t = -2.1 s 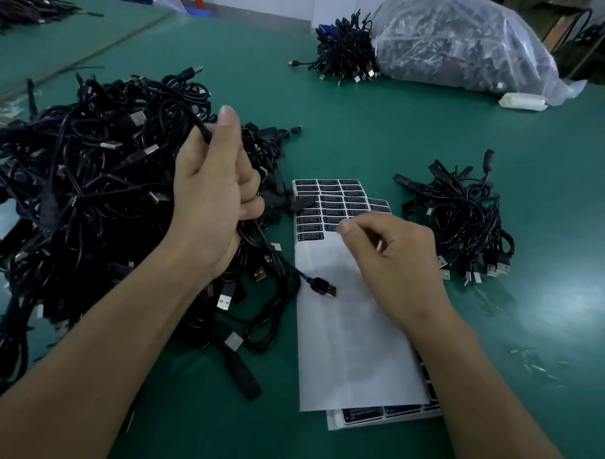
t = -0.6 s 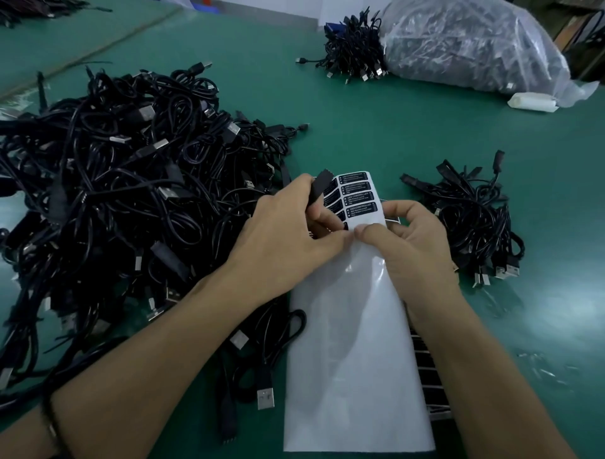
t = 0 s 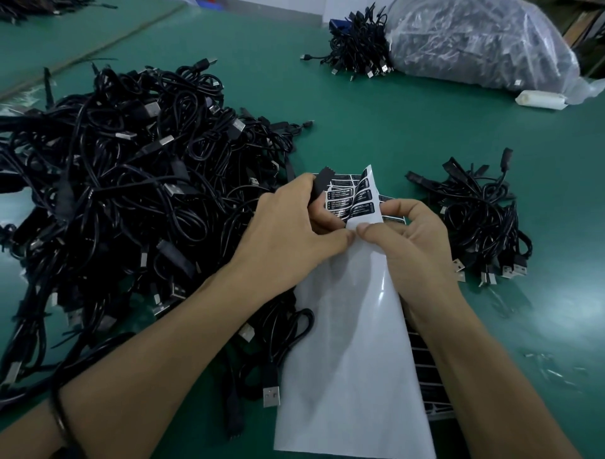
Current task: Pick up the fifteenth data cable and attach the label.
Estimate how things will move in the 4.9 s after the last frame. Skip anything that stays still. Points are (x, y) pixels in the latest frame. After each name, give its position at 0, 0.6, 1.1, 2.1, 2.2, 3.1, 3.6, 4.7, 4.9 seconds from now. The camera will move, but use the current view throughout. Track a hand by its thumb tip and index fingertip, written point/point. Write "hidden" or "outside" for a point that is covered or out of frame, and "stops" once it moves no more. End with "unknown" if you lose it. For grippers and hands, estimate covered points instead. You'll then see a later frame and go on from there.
white backing sheet with black labels: (350, 312) (349, 316) (360, 325) stops
bundled black USB cable: (316, 194) (306, 190) (291, 182) (301, 185) (303, 186) (349, 210) stops
small black label: hidden hidden (338, 224) (354, 208) (355, 207) (408, 168) (365, 193) (358, 197) (358, 199)
left hand: (351, 234)/(338, 215) (331, 219)/(299, 210) (327, 214)/(293, 206) (336, 227)/(306, 205) (341, 216)/(308, 208) (344, 214)/(346, 233) (351, 227)/(362, 222) (351, 227)/(351, 230) (351, 227)/(353, 230)
right hand: (356, 227)/(373, 211) (358, 227)/(381, 208) (345, 237)/(362, 217) (354, 213)/(351, 220) (353, 212)/(350, 221) (386, 186)/(406, 178) (364, 202)/(360, 208) (360, 200)/(357, 205) (360, 201)/(354, 207)

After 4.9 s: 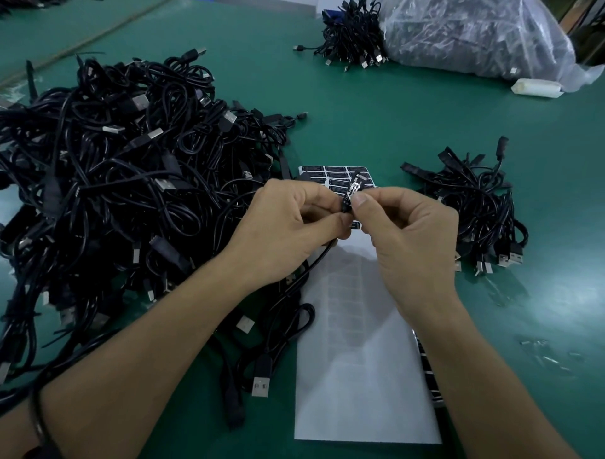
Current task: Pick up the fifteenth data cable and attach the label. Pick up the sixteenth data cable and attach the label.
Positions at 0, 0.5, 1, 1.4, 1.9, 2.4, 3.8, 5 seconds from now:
bundled black USB cable: (346, 206) (345, 207) (345, 207) (339, 225) (338, 226) (336, 230) (268, 206) hidden
small black label: (354, 190) (354, 190) (354, 189) (350, 188) (346, 190) (350, 189) (224, 125) hidden
left hand: (347, 218)/(348, 222) (346, 220)/(346, 225) (347, 218)/(347, 221) (340, 202)/(349, 214) (333, 207)/(345, 223) (339, 208)/(345, 223) (229, 125)/(240, 139) (288, 203)/(277, 175)
right hand: (355, 192)/(350, 198) (354, 193)/(349, 200) (355, 193)/(349, 199) (350, 195)/(347, 198) (345, 200)/(346, 200) (348, 198)/(353, 181) (258, 284)/(280, 279) (407, 192)/(412, 177)

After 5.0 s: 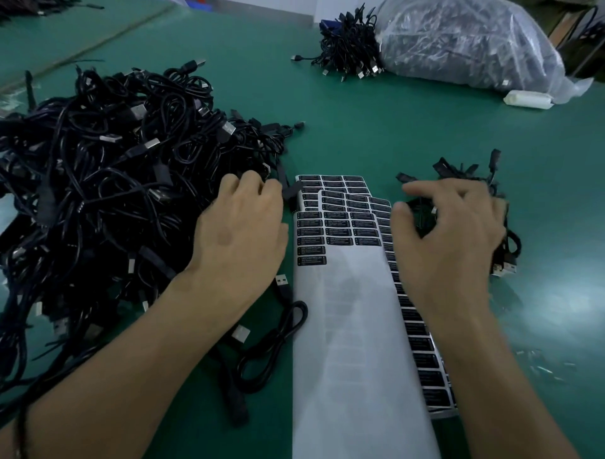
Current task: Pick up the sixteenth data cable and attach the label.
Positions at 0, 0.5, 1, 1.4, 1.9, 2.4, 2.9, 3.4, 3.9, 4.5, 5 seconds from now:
white backing sheet with black labels: (353, 326) (353, 326) (353, 326) (353, 326) (353, 326) (353, 326) (353, 326) (353, 326) (350, 328) (357, 312) (352, 312)
bundled black USB cable: hidden hidden (313, 184) (347, 203) (392, 181) (362, 196) (306, 192) (335, 207) (318, 202) stops
left hand: (285, 211)/(275, 184) (268, 211)/(266, 210) (294, 184)/(289, 186) (330, 206)/(327, 196) (285, 201)/(280, 174) (291, 188)/(313, 157) (315, 180)/(320, 189) (334, 202)/(329, 197) (310, 203)/(310, 207) (334, 243)/(307, 232) (349, 246)/(307, 231)
right hand: (403, 203)/(408, 187) (378, 216)/(373, 213) (353, 219)/(357, 203) (349, 207)/(336, 217) (443, 177)/(427, 177) (407, 179)/(390, 181) (393, 185)/(372, 184) (361, 200)/(347, 206) (325, 253)/(370, 207) (353, 226)/(396, 178) (345, 244)/(368, 183)

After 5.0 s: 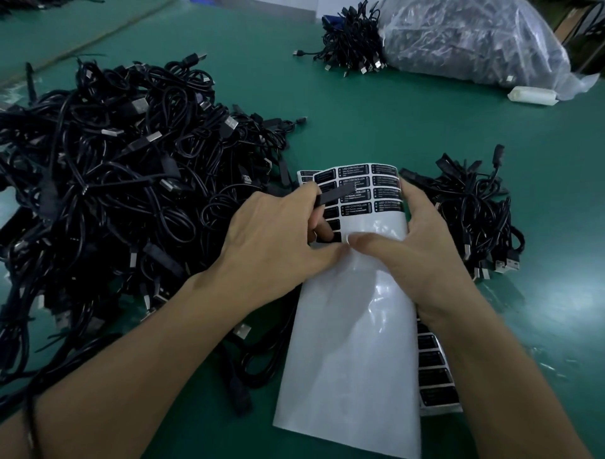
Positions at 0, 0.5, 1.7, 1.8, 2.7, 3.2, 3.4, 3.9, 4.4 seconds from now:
white backing sheet with black labels: (354, 308) (345, 305) (368, 314) stops
bundled black USB cable: (323, 197) (319, 195) (308, 184) (308, 183) (304, 176) (304, 177) (304, 178) (327, 183) (343, 211)
small black label: hidden hidden (338, 229) (338, 230) (346, 204) (344, 207) (345, 210) (393, 164) (394, 163)
left hand: (351, 242)/(309, 226) (338, 236)/(306, 223) (322, 222)/(301, 221) (337, 226)/(322, 220) (329, 219)/(296, 205) (333, 218)/(299, 206) (332, 222)/(299, 206) (320, 177)/(339, 226) (339, 211)/(335, 232)
right hand: (348, 239)/(371, 178) (344, 238)/(348, 209) (349, 243)/(400, 165) (339, 245)/(356, 195) (346, 213)/(347, 206) (342, 212)/(351, 203) (346, 211)/(345, 213) (383, 186)/(391, 172) (361, 200)/(396, 168)

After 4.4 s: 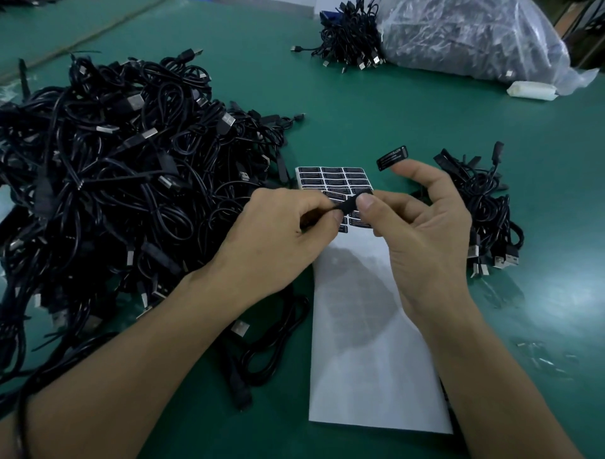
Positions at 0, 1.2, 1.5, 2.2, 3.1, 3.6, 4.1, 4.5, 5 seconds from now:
small black label: (391, 158) (353, 192) (353, 192) (352, 194) (352, 193) (349, 193) (350, 192) (354, 191) (326, 170)
left hand: (336, 208)/(333, 228) (336, 215)/(344, 223) (338, 215)/(344, 224) (342, 217)/(344, 230) (335, 210)/(349, 215) (333, 211)/(348, 212) (332, 212)/(347, 216) (333, 213)/(347, 218) (351, 210)/(359, 219)
right hand: (359, 196)/(394, 163) (352, 201)/(351, 201) (353, 201)/(351, 201) (352, 200)/(350, 203) (350, 198)/(352, 200) (347, 200)/(351, 200) (343, 200)/(349, 201) (345, 198)/(390, 184) (360, 187)/(348, 194)

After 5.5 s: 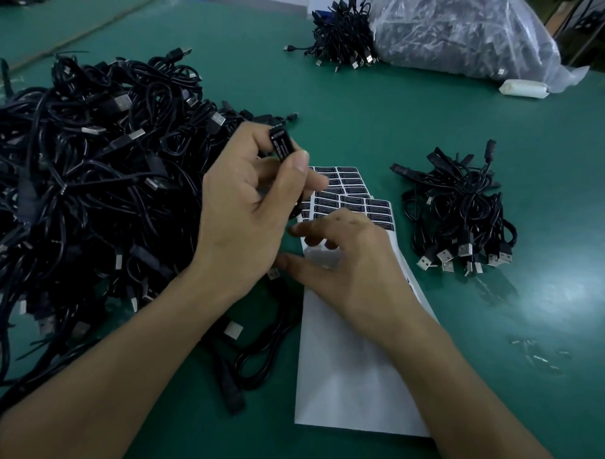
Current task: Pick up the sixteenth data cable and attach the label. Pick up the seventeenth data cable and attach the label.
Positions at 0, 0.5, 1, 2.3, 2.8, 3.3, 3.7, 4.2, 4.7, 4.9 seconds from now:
white backing sheet with black labels: (357, 312) (357, 312) (357, 312) (354, 305) (358, 301) (358, 296) (363, 286) (358, 296) stops
bundled black USB cable: (295, 199) (295, 215) (292, 210) (254, 246) (254, 246) hidden hidden hidden hidden hidden
small black label: (282, 144) (282, 129) hidden hidden hidden hidden hidden hidden hidden hidden
bundled black USB cable: hidden hidden hidden hidden (246, 164) (297, 137) (226, 117) (271, 141) (242, 148) (224, 159)
bundled black USB cable: hidden hidden hidden hidden hidden (284, 213) (265, 210) (272, 219) (328, 182) (347, 173)
left hand: (296, 151)/(297, 157) (290, 135)/(301, 165) (218, 107)/(264, 129) (240, 189)/(222, 144) (222, 173)/(233, 153) (280, 144)/(290, 126) (240, 93)/(234, 109) (278, 144)/(280, 129) (223, 153)/(222, 103) (243, 167)/(232, 76)
right hand: (276, 257)/(287, 226) (280, 233)/(295, 208) (292, 221)/(286, 221) (348, 233)/(373, 209) (320, 242)/(349, 192) (334, 236)/(367, 176) (352, 224)/(377, 181) (283, 250)/(282, 199) (394, 168)/(380, 178) (413, 170)/(398, 175)

